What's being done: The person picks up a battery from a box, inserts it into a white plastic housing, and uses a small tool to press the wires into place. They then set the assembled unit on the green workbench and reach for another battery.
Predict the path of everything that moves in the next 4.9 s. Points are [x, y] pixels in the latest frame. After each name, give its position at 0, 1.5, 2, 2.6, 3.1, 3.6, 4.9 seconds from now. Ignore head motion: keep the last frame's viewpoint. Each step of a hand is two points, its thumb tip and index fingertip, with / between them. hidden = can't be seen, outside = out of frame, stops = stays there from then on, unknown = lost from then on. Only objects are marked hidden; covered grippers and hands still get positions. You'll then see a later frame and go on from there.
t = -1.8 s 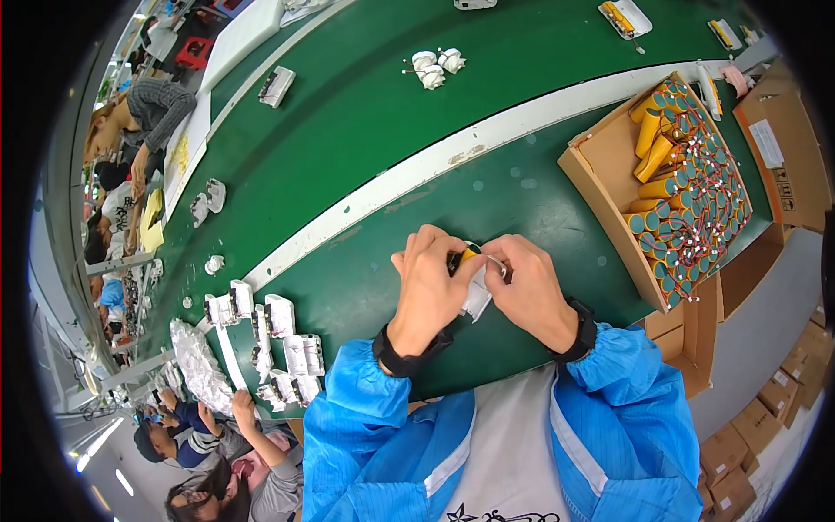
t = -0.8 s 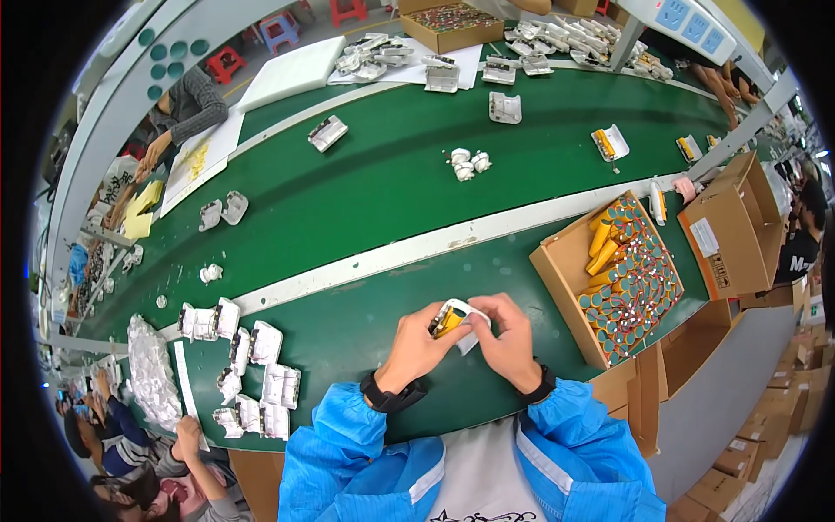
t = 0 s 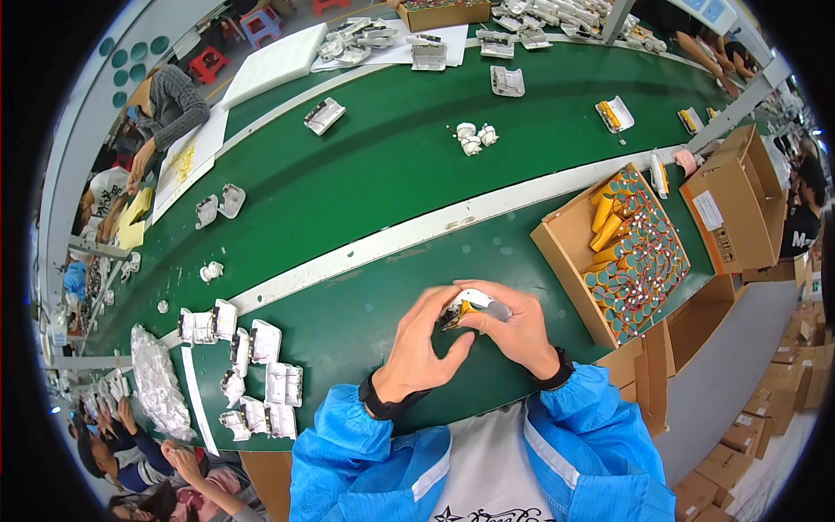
white plastic housing: [475, 308] hidden [422, 166] stops
yellow battery: [465, 308] hidden [413, 160] stops
white plastic housing: [508, 81] [508, 81] [528, 76] [403, 305] [388, 307] [388, 307] [406, 310]
yellow battery: hidden hidden [684, 350] hidden hidden [467, 382] hidden
left hand: [473, 324]/[462, 287] [445, 116]/[418, 96] [533, 93]/[493, 65] [414, 330]/[376, 287] [415, 361]/[414, 355] [420, 354]/[420, 350] unknown
right hand: [462, 320]/[464, 290] [617, 206]/[626, 210] [723, 307]/[713, 311] [491, 346]/[481, 368] [424, 365]/[425, 373] [437, 353]/[433, 357] [411, 307]/[410, 305]

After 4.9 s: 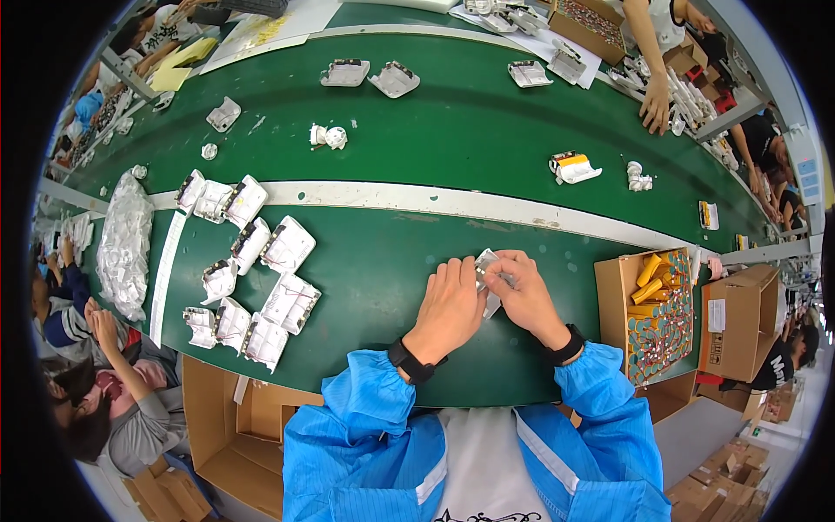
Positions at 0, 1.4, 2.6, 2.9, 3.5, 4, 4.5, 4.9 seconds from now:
white plastic housing: [489, 281] [494, 280] [483, 293] [480, 290] stops
yellow battery: hidden [519, 305] [483, 291] [478, 290] [473, 286] [482, 283] [482, 280] [476, 283]
right hand: [485, 280]/[484, 277] [506, 311]/[515, 296] [477, 319]/[476, 286] [472, 322]/[479, 272] [472, 315]/[483, 260] [465, 318]/[488, 259] [468, 320]/[483, 265] [459, 320]/[474, 267]

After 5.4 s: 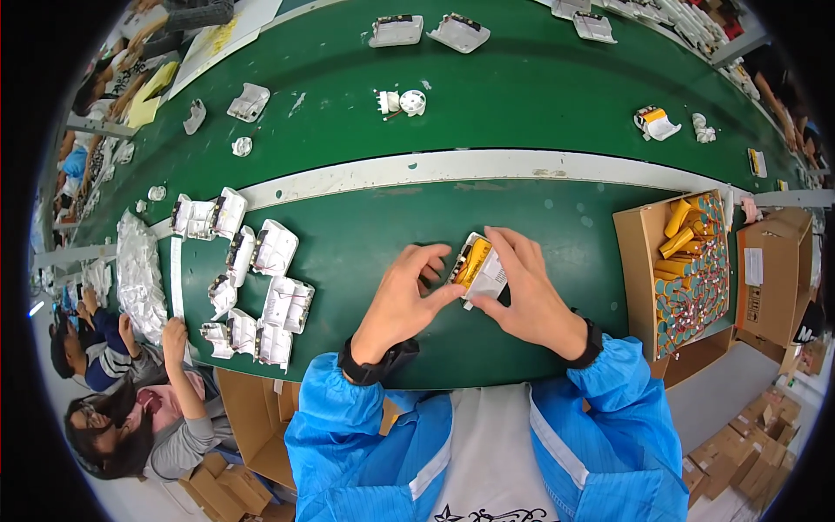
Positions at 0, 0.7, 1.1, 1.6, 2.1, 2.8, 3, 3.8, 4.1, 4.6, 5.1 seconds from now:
white plastic housing: [479, 269] [507, 256] [345, 98] [393, 92] stops
yellow battery: [471, 262] [498, 247] [329, 94] [378, 90] stops
white plastic housing: [459, 33] [459, 33] [459, 33] [465, 30] [527, 253] [507, 265] [507, 265] [445, 280] [404, 278] [339, 274] [339, 274]
white plastic housing: [594, 27] [594, 27] [594, 27] [594, 27] [594, 27] [604, 38] [587, 71] [312, 227] stops
white plastic housing: [395, 30] [395, 30] [395, 30] [395, 30] [395, 30] [395, 30] [395, 30] [395, 30] [456, 26] [512, 297] [433, 277]
yellow battery: hidden hidden [689, 220] [704, 336] [682, 331] [661, 403] [668, 377] [600, 367] [567, 360] [568, 333] [582, 322]
left hand: [462, 292]/[448, 254] [497, 270]/[461, 225] [343, 127]/[299, 113] [464, 47]/[466, 39] [531, 277]/[528, 266] [607, 46]/[601, 42] [585, 85]/[579, 81] [412, 85]/[401, 79] [454, 32]/[452, 25] [520, 320]/[518, 306] [447, 303]/[445, 294]
right hand: [480, 300]/[488, 235] [668, 220]/[682, 222] [687, 221]/[690, 227] [724, 323]/[711, 325] [718, 304]/[708, 308] [696, 389]/[689, 389] [702, 357]/[691, 359] [502, 303]/[496, 312] [566, 325]/[557, 329] [587, 289]/[572, 293] [597, 277]/[585, 276]

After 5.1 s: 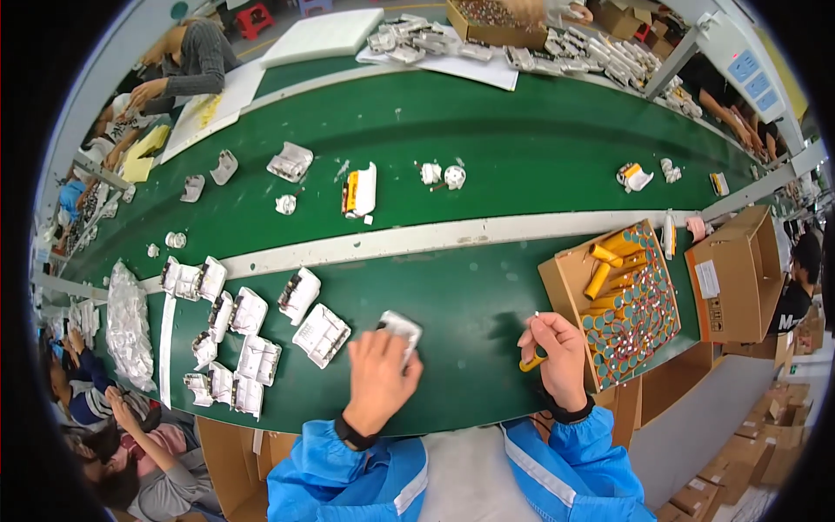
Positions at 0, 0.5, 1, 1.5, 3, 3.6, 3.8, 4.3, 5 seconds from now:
white plastic housing: [398, 334] [454, 322] [451, 325] [452, 321] [454, 326] [446, 328] [442, 330] [431, 330] [425, 331]
yellow battery: [532, 361] [506, 363] [479, 363] [479, 361] [477, 362] [441, 331] [437, 333] [428, 332] [420, 327]
left hand: [411, 355]/[408, 347] [475, 351]/[470, 346] [448, 338]/[433, 305] [451, 342]/[436, 303] [455, 346]/[431, 312] [452, 348]/[426, 315] [444, 357]/[421, 316] [418, 368]/[411, 327] [432, 341]/[422, 314]
right hand: [537, 319]/[527, 320] [484, 351]/[477, 348] [463, 336]/[461, 329] [454, 329]/[453, 324] [484, 359]/[489, 346] [447, 354]/[444, 330] [439, 357]/[434, 334] [436, 361]/[423, 339] [438, 359]/[426, 300]

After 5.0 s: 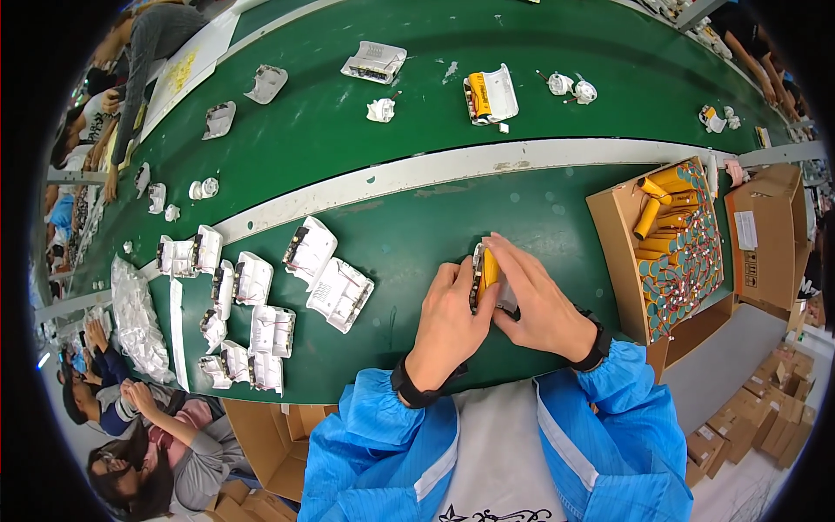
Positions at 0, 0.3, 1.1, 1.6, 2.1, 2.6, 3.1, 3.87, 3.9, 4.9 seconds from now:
white plastic housing: [492, 278] [487, 275] [501, 255] [491, 212] [302, 137] stops
yellow battery: [487, 274] [488, 265] [474, 237] [460, 197] [382, 171] [285, 147] stops
white plastic housing: [373, 61] [373, 61] [373, 61] [373, 61] [373, 61] [462, 89] [422, 305] [390, 305] [397, 302] [415, 292]
yellow battery: hidden hidden hidden hidden [700, 260] [721, 282] [579, 337] hidden hidden [445, 331]
left hand: [492, 286]/[476, 255] [489, 285]/[476, 260] [502, 283]/[452, 223] [479, 228]/[423, 169] [390, 85]/[337, 46] [442, 130]/[403, 65] [433, 317]/[413, 265] [432, 305]/[405, 277] [433, 304]/[402, 275] [450, 295]/[433, 251]
right hand: [498, 306]/[491, 241] [496, 305]/[490, 243] [651, 214]/[657, 191] [635, 191]/[645, 187] [691, 247]/[701, 250] [706, 251]/[713, 264] [558, 316]/[565, 313] [485, 323]/[476, 328] [490, 315]/[481, 320] [453, 285]/[448, 283]

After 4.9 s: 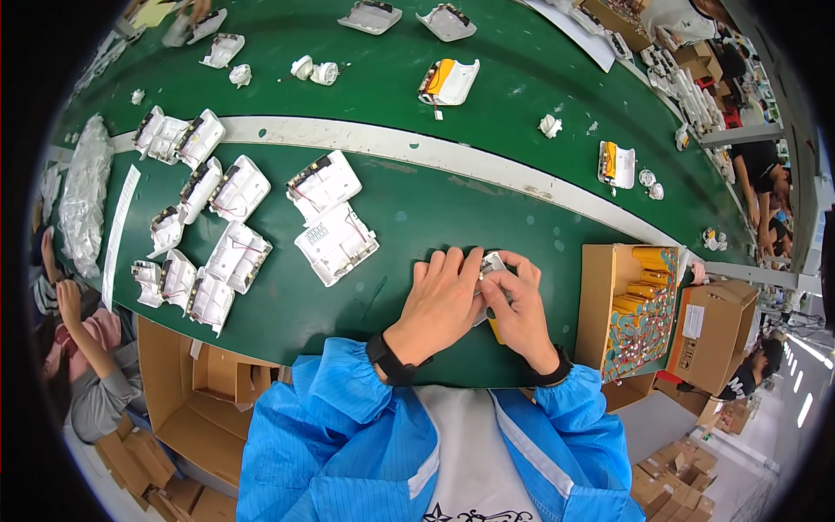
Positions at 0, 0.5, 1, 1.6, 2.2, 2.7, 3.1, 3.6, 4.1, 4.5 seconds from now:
white plastic housing: [491, 281] [491, 283] [500, 283] [510, 289] [508, 286] [496, 289] [495, 293] stops
yellow battery: [497, 331] [497, 331] [497, 331] [527, 315] [510, 294] [500, 292] [493, 296] [490, 287] [498, 287] [501, 286]
left hand: [475, 297]/[479, 250] [476, 297]/[480, 258] [485, 301]/[478, 261] [493, 303]/[477, 263] [485, 306]/[478, 257] [469, 327]/[472, 270] [463, 328]/[466, 274] [468, 327]/[471, 279] [469, 300]/[469, 292] [461, 303]/[472, 292]
right hand: [483, 288]/[478, 285] [485, 286]/[480, 284] [517, 294]/[518, 282] [519, 319]/[526, 311] [498, 321]/[494, 306] [483, 322]/[482, 300] [481, 322]/[502, 269] [482, 321]/[497, 259] [474, 320]/[509, 260] [471, 321]/[504, 263]

